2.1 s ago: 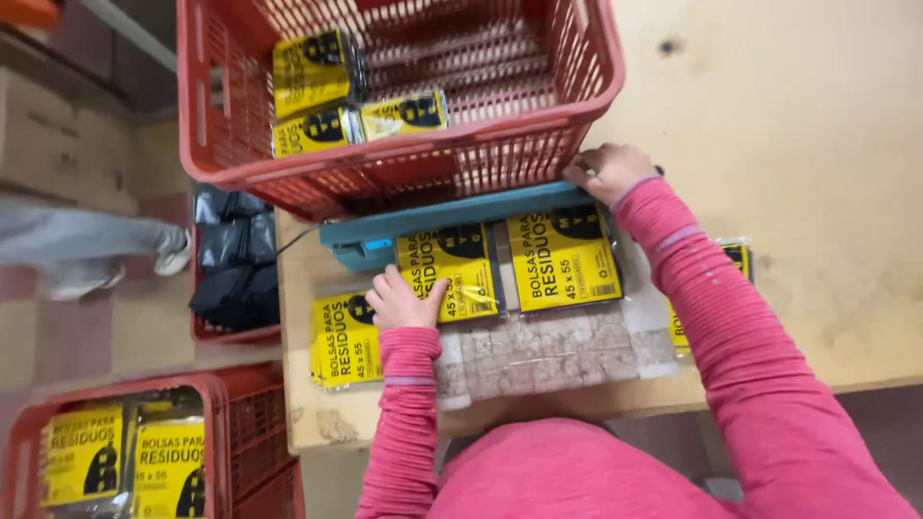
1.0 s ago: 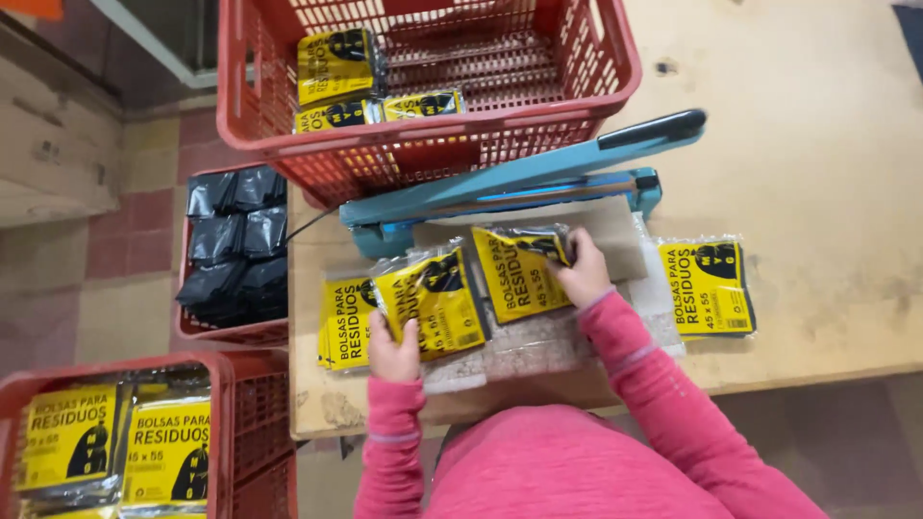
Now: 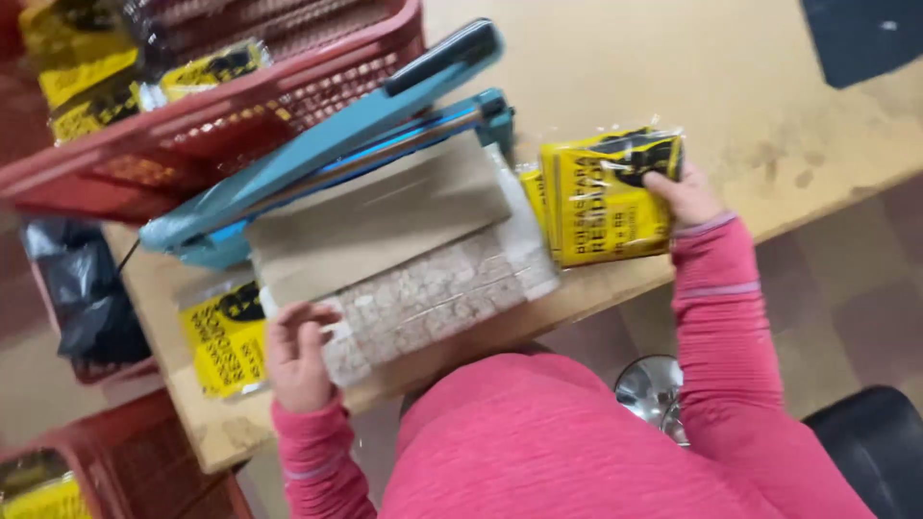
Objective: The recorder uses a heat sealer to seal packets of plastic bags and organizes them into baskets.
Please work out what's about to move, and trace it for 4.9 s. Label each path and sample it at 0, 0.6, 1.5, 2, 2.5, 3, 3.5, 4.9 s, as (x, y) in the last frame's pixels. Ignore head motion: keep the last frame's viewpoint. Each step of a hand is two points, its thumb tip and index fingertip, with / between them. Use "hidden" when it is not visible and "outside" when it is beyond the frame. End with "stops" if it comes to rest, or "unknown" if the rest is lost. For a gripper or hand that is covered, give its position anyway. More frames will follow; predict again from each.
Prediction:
blue heat sealer with black handle: (329, 159) (329, 159) (329, 159) (329, 159) (329, 159) (329, 159) (329, 159) (350, 144)
yellow packet of trash bags: (616, 195) (601, 206) stops
yellow packet of trash bags: (228, 339) (280, 315) (165, 380) (387, 264) (393, 242) (371, 244) (339, 246) (321, 237)
yellow packet of trash bags: hidden hidden hidden hidden hidden (429, 231) (451, 198) (442, 193)
left hand: (317, 324)/(312, 307) (248, 304)/(203, 319) (191, 383)/(172, 388) (304, 243)/(307, 236) (322, 204)/(320, 204) (288, 228)/(285, 227) (363, 251)/(323, 222) (441, 267)/(428, 208)
right hand: (643, 184)/(634, 161) (595, 200)/(604, 181) (328, 301)/(310, 272) (454, 205)/(451, 201) (425, 180)/(434, 174) (434, 169)/(443, 164) (451, 180)/(457, 142) (386, 90)/(392, 66)

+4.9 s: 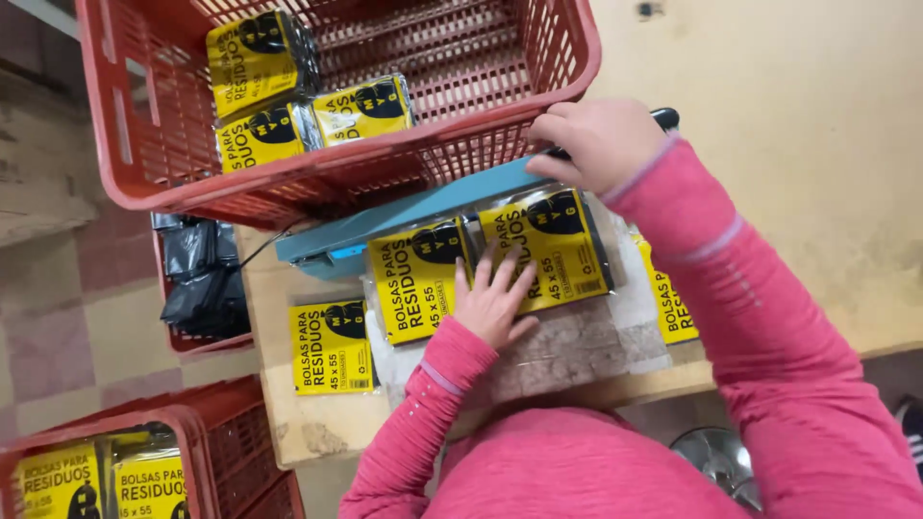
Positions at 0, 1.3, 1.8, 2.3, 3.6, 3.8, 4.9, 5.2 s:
blue heat sealer with black handle: (473, 199) (452, 216) (454, 206) (473, 197) (456, 164) stops
yellow packet of trash bags: (423, 280) (424, 276) (424, 276) (439, 278) (472, 325) (562, 307) hidden hidden
yellow packet of trash bags: (547, 249) (546, 251) (546, 251) (546, 251) (543, 309) (644, 308) hidden hidden
yellow packet of trash bags: (332, 346) (332, 346) (332, 346) (332, 346) (332, 346) (332, 346) (359, 300) (310, 364)
left hand: (534, 322)/(531, 263) (532, 366)/(525, 309) (432, 320)/(407, 301) (429, 293)/(376, 276) (453, 346)/(438, 315) (538, 317)/(526, 285) (332, 296)/(316, 291) (273, 406)/(260, 392)
right hand: (530, 161)/(539, 137) (537, 181)/(538, 168) (533, 175)/(535, 162) (606, 141)/(585, 147) (549, 329)/(540, 298) (636, 342)/(639, 297) (472, 302)/(465, 271) (343, 342)/(319, 302)

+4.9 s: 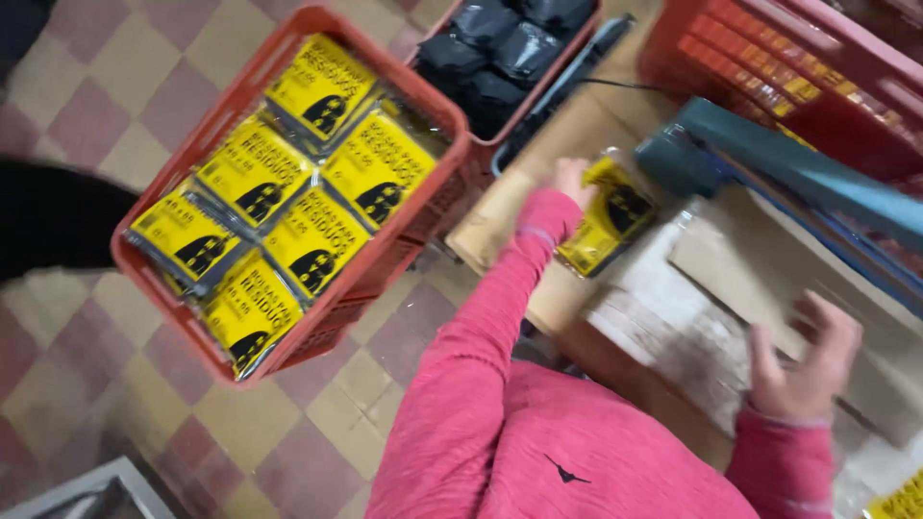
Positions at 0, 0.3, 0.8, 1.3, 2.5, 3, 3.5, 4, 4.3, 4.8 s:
yellow packet of trash bags: (606, 216) (626, 234) (657, 271) (727, 316) (842, 417) (792, 361) (845, 366) (837, 362) stops
yellow packet of trash bags: (379, 169) (379, 169) (406, 126) (420, 156) (737, 322) (690, 277) (749, 277) (740, 274) (740, 275) (730, 279)
left hand: (590, 190)/(582, 173) (571, 228)/(576, 208) (458, 152)/(470, 140) (431, 139)/(431, 129) (709, 234)/(709, 232) (680, 193)/(669, 183) (767, 338)/(794, 285) (763, 324)/(789, 269) (755, 312)/(776, 249) (747, 299)/(752, 234)
right hand: (766, 333)/(812, 309) (638, 242)/(664, 194) (693, 282)/(696, 263) (795, 327)/(802, 315) outside (906, 356)/(911, 352) (799, 350)/(864, 320) (787, 343)/(848, 311) (786, 345)/(848, 310) (780, 346)/(842, 308)

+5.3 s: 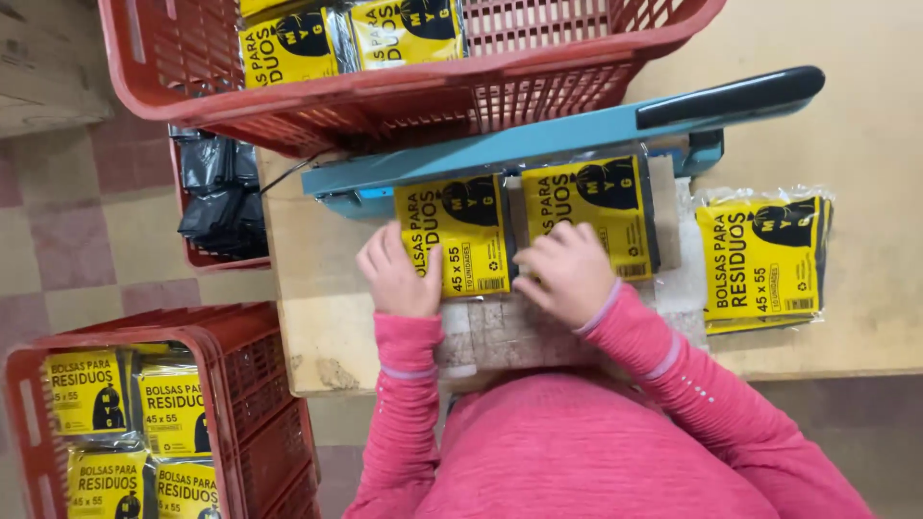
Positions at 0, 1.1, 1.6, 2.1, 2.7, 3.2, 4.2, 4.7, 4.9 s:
yellow packet of trash bags: (451, 236) (424, 284) outside (483, 420) (466, 246) (457, 234) (449, 236) (454, 233) (459, 229)
left hand: (439, 247)/(394, 220) (392, 320)/(379, 325) (365, 500)/(362, 491) (391, 381)/(388, 367) (401, 189)/(390, 182) (496, 245)/(475, 198) (514, 248)/(492, 195) (518, 246)/(498, 192) (538, 246)/(518, 187)
right hand: (520, 279)/(524, 258) (466, 255)/(451, 240) (536, 489)/(512, 476) (553, 381)/(556, 380) (508, 180)/(522, 173) (491, 219)/(480, 189) (528, 249)/(539, 191) (534, 249)/(547, 193) (602, 225)/(607, 206)

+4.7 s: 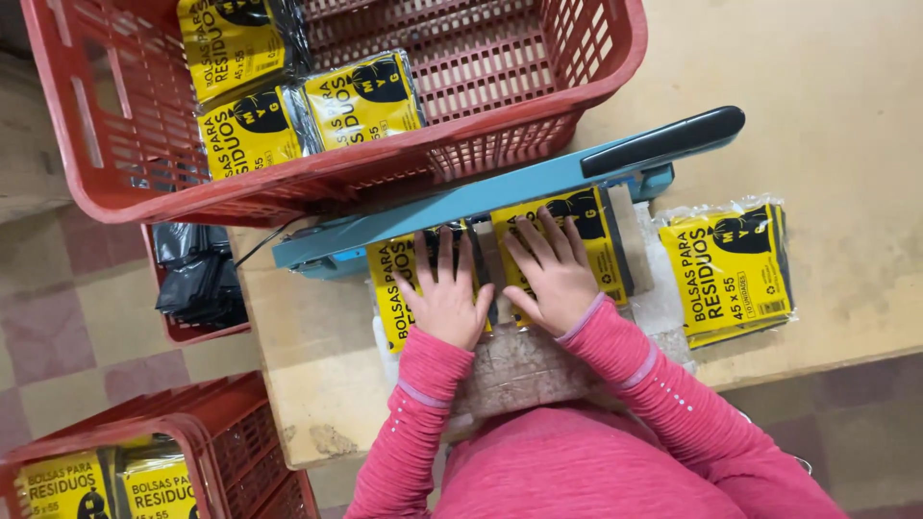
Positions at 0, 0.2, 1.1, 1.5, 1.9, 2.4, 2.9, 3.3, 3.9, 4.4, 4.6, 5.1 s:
yellow packet of trash bags: (560, 255) (560, 256) (599, 298) outside outside (580, 345) (552, 284) (556, 267) (555, 267) (554, 270) (559, 265) (564, 269)
left hand: (493, 286)/(464, 237) (512, 285)/(482, 232) (530, 273)/(505, 237) (539, 457)/(555, 450) (497, 435)/(498, 411) (497, 285)/(498, 264) (469, 238)/(469, 221) (554, 302)/(530, 259) (548, 292)/(519, 247) (546, 287)/(513, 241) (546, 283)/(509, 242) (533, 276)/(491, 234)
right hand: (508, 291)/(511, 236) (566, 268)/(567, 251) (660, 249)/(674, 234) (834, 441)/(862, 446) (814, 407)/(843, 390) (658, 262)/(658, 253) (595, 206)/(600, 186) (578, 220)/(596, 189) (539, 262)/(530, 225) (549, 193)/(554, 170) (548, 166)/(581, 152) (556, 177)/(574, 163)

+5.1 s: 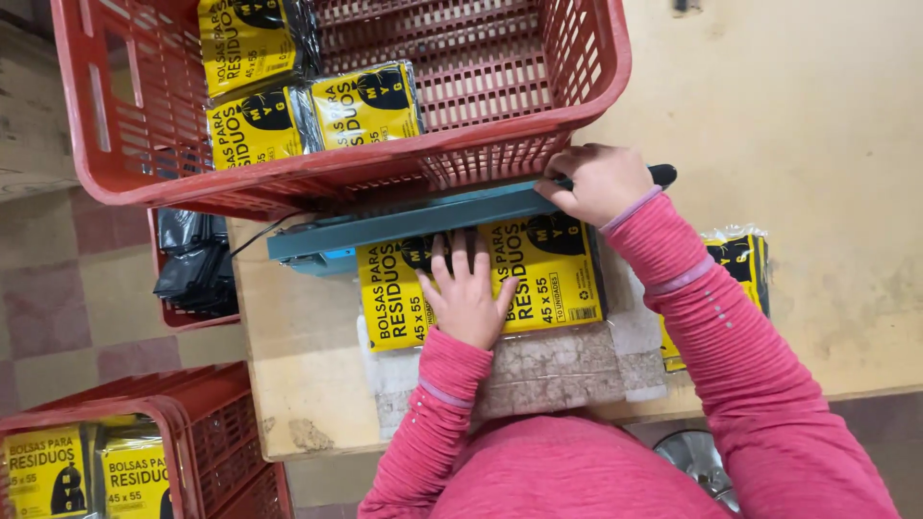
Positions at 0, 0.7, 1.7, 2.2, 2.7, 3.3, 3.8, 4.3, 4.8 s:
yellow packet of trash bags: (542, 272) (535, 260) (535, 260) (547, 267) (502, 300) hidden hidden hidden hidden
yellow packet of trash bags: (408, 291) (404, 281) (415, 277) (427, 282) (404, 328) (583, 316) (724, 287) (711, 300) (731, 347)
stack of yellow trash bag packets: hidden hidden hidden hidden hidden hidden (713, 294) (714, 289) (767, 330)
left hand: (515, 278)/(477, 235) (515, 310)/(470, 265) (416, 295)/(354, 276) (402, 294)/(382, 279) (380, 348)/(365, 330) (558, 350)/(536, 305) (693, 316)/(677, 288) (684, 285)/(669, 258) (745, 313)/(721, 277)
right hand: (540, 186)/(558, 175) (531, 191)/(542, 167) (537, 187)/(550, 167) (568, 267)/(615, 247) (522, 309)/(562, 277) (629, 337)/(659, 304) (717, 267)/(752, 249) (715, 304)/(702, 289) (728, 352)/(740, 331)

